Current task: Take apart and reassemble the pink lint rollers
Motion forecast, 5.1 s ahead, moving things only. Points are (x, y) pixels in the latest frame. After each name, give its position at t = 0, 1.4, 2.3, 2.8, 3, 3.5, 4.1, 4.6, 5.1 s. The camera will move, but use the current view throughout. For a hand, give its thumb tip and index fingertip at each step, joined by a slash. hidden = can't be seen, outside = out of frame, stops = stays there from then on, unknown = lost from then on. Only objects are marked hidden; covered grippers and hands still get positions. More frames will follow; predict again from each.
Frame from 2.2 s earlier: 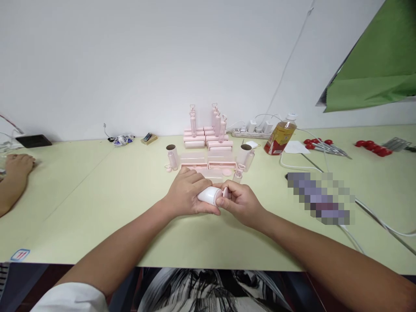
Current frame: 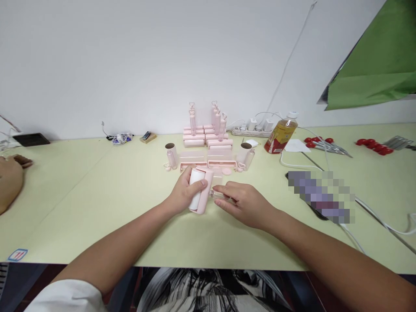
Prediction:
pink lint roller head with white roll: (200, 191) (197, 200) (182, 190) (177, 193) (174, 195) (171, 191) (199, 184) (200, 172) (235, 147)
clear roller handle: (221, 194) (221, 205) (217, 196) hidden hidden hidden hidden (218, 192) (241, 173)
pink heart loop cap: hidden (239, 189) (227, 192) (223, 199) (221, 201) (218, 202) (236, 245) (242, 220) (247, 198)
left hand: (207, 180)/(205, 172) (204, 190)/(202, 182) (207, 202)/(212, 199) (211, 201)/(210, 203) (210, 201)/(208, 204) (208, 199)/(206, 199) (229, 217)/(226, 223) (233, 227)/(252, 225) (206, 181)/(209, 168)
right hand: (218, 200)/(212, 191) (237, 194)/(242, 195) (225, 196)/(226, 196) (219, 204)/(231, 210) (217, 205)/(229, 215) (211, 206)/(223, 218) (225, 176)/(222, 196) (221, 188)/(215, 194) (234, 178)/(239, 168)

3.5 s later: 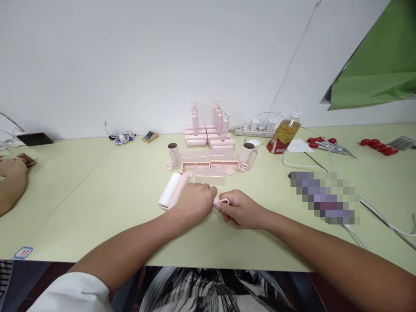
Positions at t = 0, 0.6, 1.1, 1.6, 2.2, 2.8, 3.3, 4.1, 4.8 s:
pink lint roller head with white roll: (174, 191) (202, 184) (202, 172) (238, 147) (213, 171) (212, 171) (214, 172) (162, 126) (168, 136)
clear roller handle: hidden hidden (221, 192) (244, 173) (230, 181) (228, 181) (235, 196) (146, 94) (165, 122)
pink heart loop cap: (221, 202) (239, 245) (245, 219) (250, 198) hidden hidden (256, 215) (127, 59) (163, 111)
translucent roller cover: (210, 179) hidden hidden (212, 177) (196, 157) (209, 168) (212, 170) (166, 133) (170, 139)
left hand: (210, 199)/(208, 199) (232, 217)/(228, 222) (236, 227)/(255, 224) (208, 180)/(212, 168) (190, 160)/(187, 153) (207, 178)/(205, 163) (210, 189)/(220, 172) (160, 128)/(149, 122) (168, 139)/(165, 134)
right hand: (214, 206)/(226, 217) (228, 176)/(225, 196) (224, 188)/(218, 194) (237, 178)/(241, 168) (226, 187)/(220, 179) (224, 189)/(216, 178) (224, 182)/(222, 190) (220, 193)/(219, 194) (217, 198)/(215, 199)

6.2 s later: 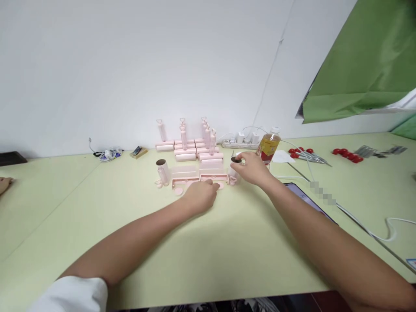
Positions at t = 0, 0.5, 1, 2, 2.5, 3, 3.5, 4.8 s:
white lint roll: (235, 166) (240, 154) (221, 208) (215, 209) (213, 209) (217, 215) (216, 226) (204, 203)
pink round end cap: (220, 186) (221, 195) (196, 195) (206, 203) (204, 204) hidden hidden hidden
pink round end cap: (206, 184) (206, 184) (206, 184) (206, 184) (206, 184) (206, 184) (206, 184) (216, 196)
left hand: (213, 194)/(215, 193) (217, 199)/(218, 200) (197, 192)/(202, 194) (204, 210)/(207, 201) (203, 214)/(209, 194) (209, 222)/(210, 203) (212, 237)/(208, 217) (203, 216)/(201, 202)
right hand: (234, 164)/(234, 162) (241, 152)/(241, 153) (215, 200)/(217, 183) (206, 213)/(204, 193) (206, 213)/(204, 191) (209, 206)/(208, 190) (214, 192)/(208, 186) (214, 194)/(222, 200)

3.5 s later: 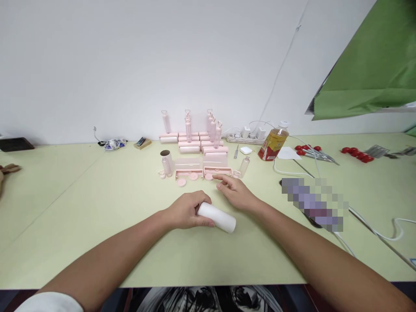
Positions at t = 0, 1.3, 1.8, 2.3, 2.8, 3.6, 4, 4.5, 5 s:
white lint roll: (217, 217) (206, 194) (204, 193) (203, 188) (204, 199) (196, 186) (194, 187) (188, 182) (197, 193)
pink round end cap: (209, 177) (219, 187) (217, 186) (213, 181) (215, 192) hidden hidden hidden hidden
pink roller frame: (218, 171) (218, 171) (218, 171) (218, 171) (218, 171) (217, 171) (219, 176) (213, 205) (209, 215)
left hand: (213, 226)/(209, 208) (205, 206)/(204, 193) (206, 205)/(204, 192) (205, 200)/(203, 186) (206, 212)/(210, 184) (202, 199)/(195, 170) (200, 198)/(194, 170) (190, 178)/(191, 170) (204, 192)/(203, 178)
right hand: (216, 184)/(211, 178) (217, 185)/(225, 191) (217, 189)/(218, 187) (227, 184)/(231, 170) (221, 194)/(216, 188) (232, 180)/(230, 177) (232, 182)/(234, 187) (230, 198)/(223, 194) (212, 196)/(221, 203)

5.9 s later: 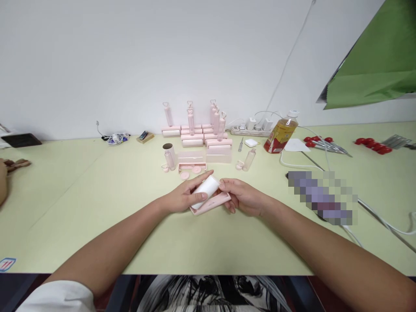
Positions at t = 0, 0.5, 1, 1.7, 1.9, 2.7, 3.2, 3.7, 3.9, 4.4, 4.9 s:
white lint roll: (205, 191) (207, 190) (209, 192) (208, 192) (209, 192) (203, 186) (201, 182) (190, 173) (190, 175) (193, 182) (196, 183)
pink roller frame: (212, 204) (212, 199) (215, 200) (215, 200) (215, 200) (207, 197) (207, 189) (199, 176) (199, 179) (202, 186) (204, 187)
clear roller handle: (250, 159) (250, 159) (250, 159) (250, 159) (250, 159) (250, 159) (251, 158) (246, 160) (222, 179) (217, 189) (220, 192)
left hand: (208, 196)/(212, 171) (206, 200)/(218, 177) (208, 202)/(220, 179) (208, 202)/(221, 181) (209, 203)/(223, 181) (204, 195)/(213, 173) (203, 187)/(204, 165) (195, 175)/(198, 163) (197, 180)/(198, 168) (200, 188)/(201, 171) (204, 189)/(202, 174)
right hand: (217, 186)/(219, 192) (219, 182)/(216, 191) (219, 184)/(213, 192) (217, 183)/(213, 193) (218, 184)/(213, 192) (216, 188)/(215, 180) (246, 158)/(252, 151) (241, 160)/(247, 158) (221, 185)/(223, 181) (214, 193)/(213, 188) (215, 195)/(215, 191)

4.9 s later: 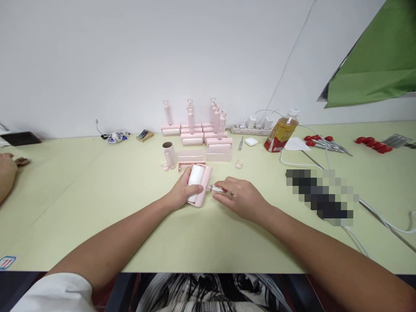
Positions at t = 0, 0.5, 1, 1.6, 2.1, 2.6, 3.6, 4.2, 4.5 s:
white lint roll: (196, 182) (193, 179) (193, 179) (193, 179) (187, 173) (188, 175) (191, 179) (193, 176) (214, 190)
pink roller frame: (204, 185) (202, 182) (202, 182) (202, 182) (196, 174) (197, 176) (200, 182) (202, 177) (221, 182)
clear roller handle: (220, 191) (225, 185) (224, 184) (224, 184) (217, 171) (218, 178) (221, 183) (222, 177) (239, 170)
pink heart loop cap: (239, 164) (239, 164) (239, 164) (239, 165) (241, 167) (240, 180) (246, 186) (248, 177) (262, 156)
left hand: (203, 188)/(202, 173) (204, 185)/(203, 171) (203, 185)/(201, 170) (203, 185)/(201, 169) (197, 176)/(194, 164) (198, 179)/(197, 165) (201, 185)/(199, 168) (201, 179)/(199, 166) (215, 196)/(216, 189)
right hand: (215, 194)/(215, 190) (235, 164)/(244, 150) (241, 166)/(247, 152) (238, 170)/(234, 156) (235, 167)/(235, 162) (234, 173)/(228, 170) (231, 172)/(236, 183) (255, 166)/(232, 175) (235, 171)/(231, 171)

